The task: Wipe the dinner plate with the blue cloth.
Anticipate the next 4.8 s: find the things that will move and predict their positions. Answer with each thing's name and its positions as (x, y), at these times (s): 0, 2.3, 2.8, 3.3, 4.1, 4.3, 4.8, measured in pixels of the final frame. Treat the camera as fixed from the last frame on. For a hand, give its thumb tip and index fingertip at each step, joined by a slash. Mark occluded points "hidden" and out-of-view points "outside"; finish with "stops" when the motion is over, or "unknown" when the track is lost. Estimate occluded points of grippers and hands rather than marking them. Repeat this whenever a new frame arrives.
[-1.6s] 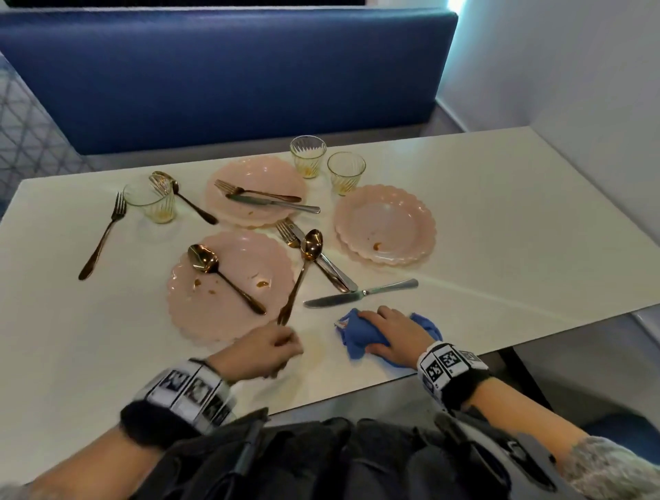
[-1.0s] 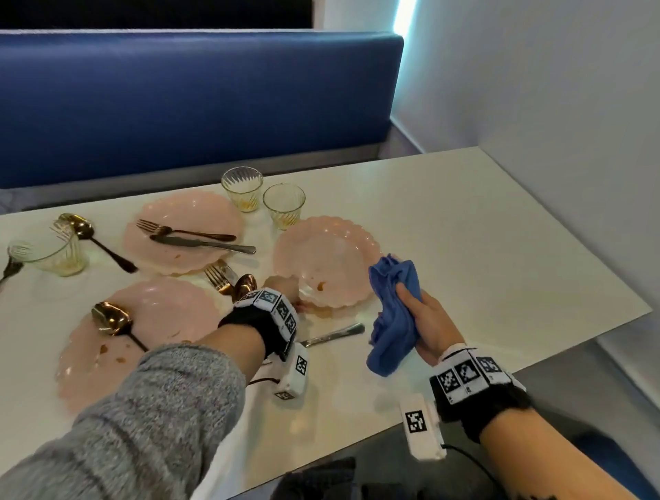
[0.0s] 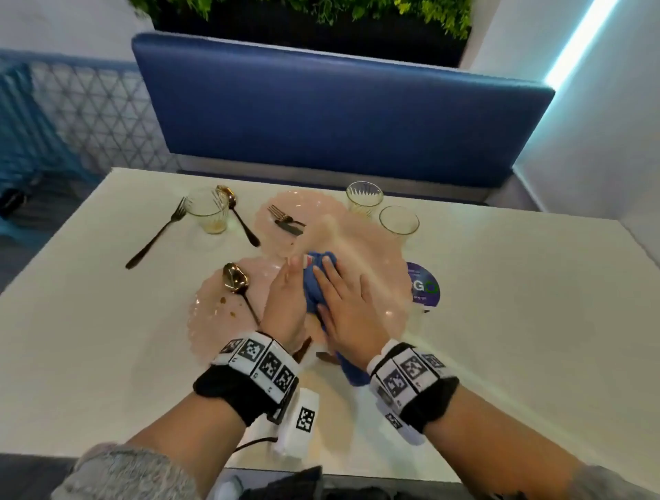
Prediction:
blue cloth: (319, 289) hidden (372, 312) (323, 294) (266, 239) (263, 251) (219, 273)
pink scalloped plate: (353, 278) (58, 337) stops
gold spoon: (244, 295) (244, 295) (249, 296) (255, 296) (242, 284) (242, 286) (222, 271)
left hand: (298, 248)/(308, 250) (32, 325)/(21, 316) unknown

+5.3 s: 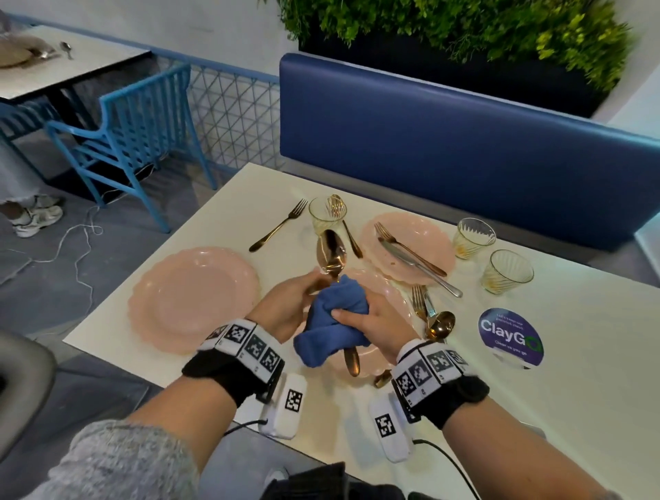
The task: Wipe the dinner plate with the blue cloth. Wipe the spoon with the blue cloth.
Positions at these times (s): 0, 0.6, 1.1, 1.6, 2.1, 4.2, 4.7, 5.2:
blue cloth: (330, 322) (345, 372) (424, 282) (451, 301) (355, 299) hidden (529, 351) (527, 363)
pink scalloped plate: (361, 325) (361, 325) (361, 325) (356, 317) (327, 300) (191, 290) (194, 296) (194, 296)
gold spoon: (340, 294) (292, 308) (271, 355) (273, 337) stops
gold spoon: (428, 336) (428, 336) (428, 336) (428, 336) (428, 336) (428, 336) (428, 336) (461, 341)
left hand: (320, 274)/(336, 280) (280, 292)/(291, 294) (274, 343)/(273, 343) (314, 318)/(306, 327) (267, 282)/(276, 281) (138, 296)/(116, 307) (406, 339)/(400, 335) (427, 338)/(427, 349)
right hand: (330, 310)/(330, 291) (337, 357)/(335, 339) (468, 267)/(432, 253) (474, 291)/(441, 271) (346, 327)/(348, 295) unknown

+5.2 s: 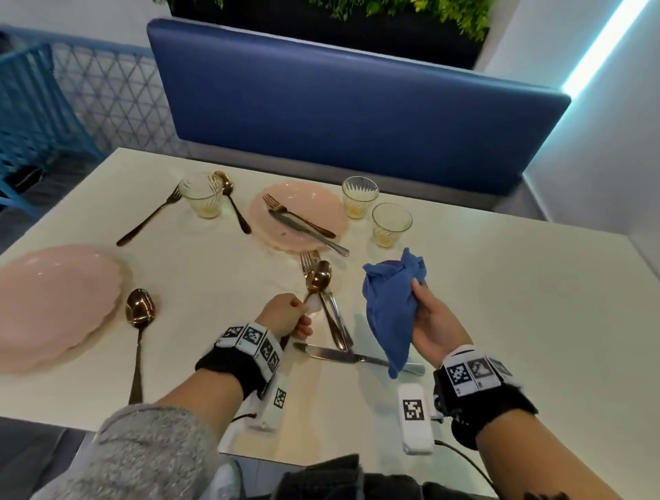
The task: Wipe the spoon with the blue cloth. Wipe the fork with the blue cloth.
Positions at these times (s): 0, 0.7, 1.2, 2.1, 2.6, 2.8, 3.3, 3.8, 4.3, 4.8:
blue cloth: (392, 306) (317, 245) (277, 246) (206, 302) (265, 351) (320, 327) (366, 304) (381, 303) (393, 324) (325, 292)
gold spoon: (306, 297) (284, 286) (218, 280) (202, 295) (225, 304) (201, 319) (180, 326) (169, 332) stops
gold fork: (323, 299) (323, 299) (323, 299) (323, 299) (323, 299) (323, 299) (323, 299) (323, 299) (308, 301) (294, 299)
left hand: (308, 302)/(309, 313) (277, 297)/(287, 304) (202, 296)/(201, 311) (199, 261)/(216, 264) (226, 296)/(235, 296) (202, 315)/(213, 320) (182, 336)/(178, 337) (313, 300)/(308, 307) (310, 295)/(306, 304) (295, 284)/(301, 287)
right hand: (411, 280)/(394, 266) (314, 227)/(331, 216) (261, 232)/(293, 213) (180, 295)/(216, 267) (247, 348)/(260, 314) (310, 309)/(313, 291) (366, 277)/(359, 270) (384, 271)/(376, 269) (400, 292)/(387, 289) (327, 263)/(321, 267)

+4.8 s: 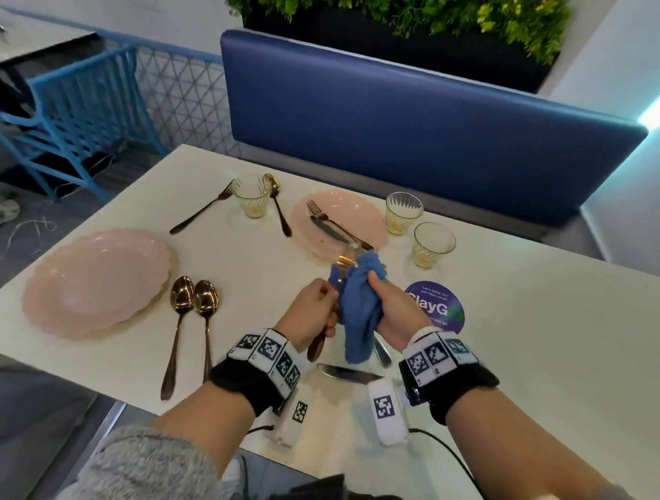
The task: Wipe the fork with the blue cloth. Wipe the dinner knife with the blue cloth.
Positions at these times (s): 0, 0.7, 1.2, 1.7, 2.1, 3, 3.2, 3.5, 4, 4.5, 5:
blue cloth: (359, 304) (320, 244) (293, 241) (243, 295) (277, 371) (420, 326) (441, 334) (466, 356) (443, 357) (420, 367) (365, 325)
gold fork: (330, 307) (247, 275) (243, 263) (229, 263) (210, 276) (228, 333) stops
silver dinner knife: (356, 376) (356, 376) (356, 376) (356, 376) (356, 376) (356, 376) (356, 376) (399, 400) (373, 390) (350, 374) (383, 341)
left hand: (331, 292)/(337, 296) (248, 278)/(246, 285) (230, 288)/(233, 306) (229, 244)/(247, 248) (218, 262)/(226, 264) (280, 322)/(278, 317) (389, 378)/(390, 373) (393, 378)/(397, 375) (363, 382)/(342, 375) (329, 382)/(323, 379) (367, 355)/(365, 352)
right hand: (365, 275)/(357, 279) (321, 221)/(350, 214) (290, 226)/(295, 225) (224, 286)/(236, 264) (255, 360)/(264, 339) (411, 294)/(412, 285) (437, 304)/(435, 291) (459, 323)/(459, 310) (434, 326)/(436, 315) (410, 332)/(407, 326) (361, 310)/(360, 307)

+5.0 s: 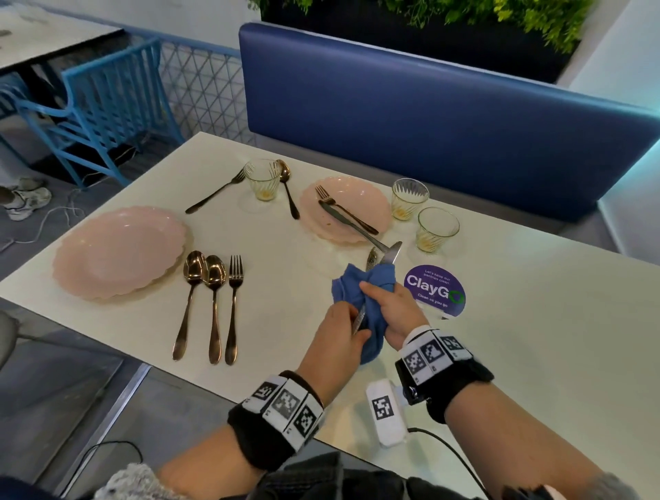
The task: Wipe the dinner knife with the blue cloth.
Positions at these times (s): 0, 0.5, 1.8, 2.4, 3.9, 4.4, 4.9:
blue cloth: (363, 299) (344, 255) (329, 317) (397, 266) (430, 343) (405, 284) (409, 267)
silver dinner knife: (369, 294) (322, 266) (269, 260) (266, 301) (252, 297) stops
silver dinner knife: (371, 263) (371, 263) (371, 263) (371, 263) (381, 299) (389, 293) (369, 268)
left hand: (362, 324)/(360, 321) (321, 280)/(322, 299) (278, 266)/(289, 278) (267, 303)/(265, 308) (356, 309)/(355, 305) (375, 303)/(380, 310) (340, 293)/(344, 300)
right hand: (360, 284)/(359, 283) (349, 231)/(343, 241) (311, 284)/(311, 284) (401, 231)/(415, 228) (431, 300)/(424, 312) (414, 251)/(418, 267) (428, 238)/(414, 248)

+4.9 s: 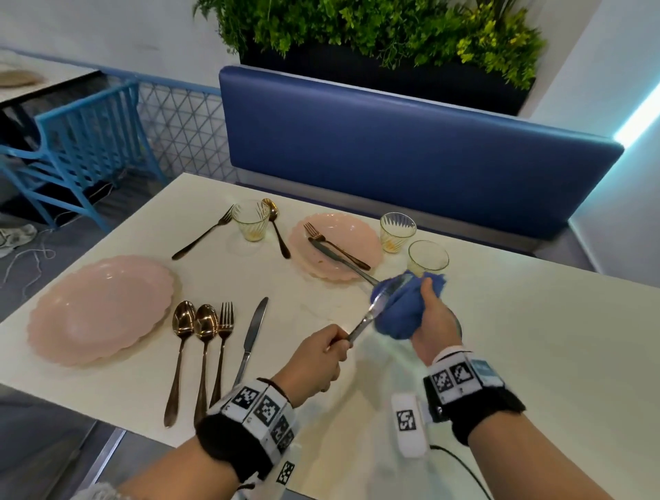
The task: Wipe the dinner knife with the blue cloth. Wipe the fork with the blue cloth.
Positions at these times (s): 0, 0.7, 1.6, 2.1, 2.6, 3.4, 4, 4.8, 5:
blue cloth: (406, 305) (378, 300) (297, 387) (298, 313) (291, 282) (282, 264) (376, 251) (377, 306) (371, 333)
silver dinner knife: (369, 314) (373, 330) (263, 331) (220, 338) (205, 298) stops
gold fork: (204, 233) (204, 233) (204, 233) (204, 233) (206, 220) (214, 218) (304, 277) (372, 321) (367, 295)
left hand: (341, 341)/(346, 348) (354, 334)/(354, 344) (273, 324)/(286, 330) (247, 357)/(236, 346) (209, 234)/(206, 233) (214, 219)/(217, 224) (300, 282)/(294, 287) (375, 324)/(375, 342) (350, 290)/(357, 287)
right hand: (423, 276)/(408, 285) (384, 274)/(377, 280) (273, 378)/(275, 354) (283, 290)/(288, 288) (290, 246)/(295, 253) (283, 223)/(293, 240) (375, 226)/(393, 228) (376, 292)/(377, 279) (359, 315)/(360, 304)

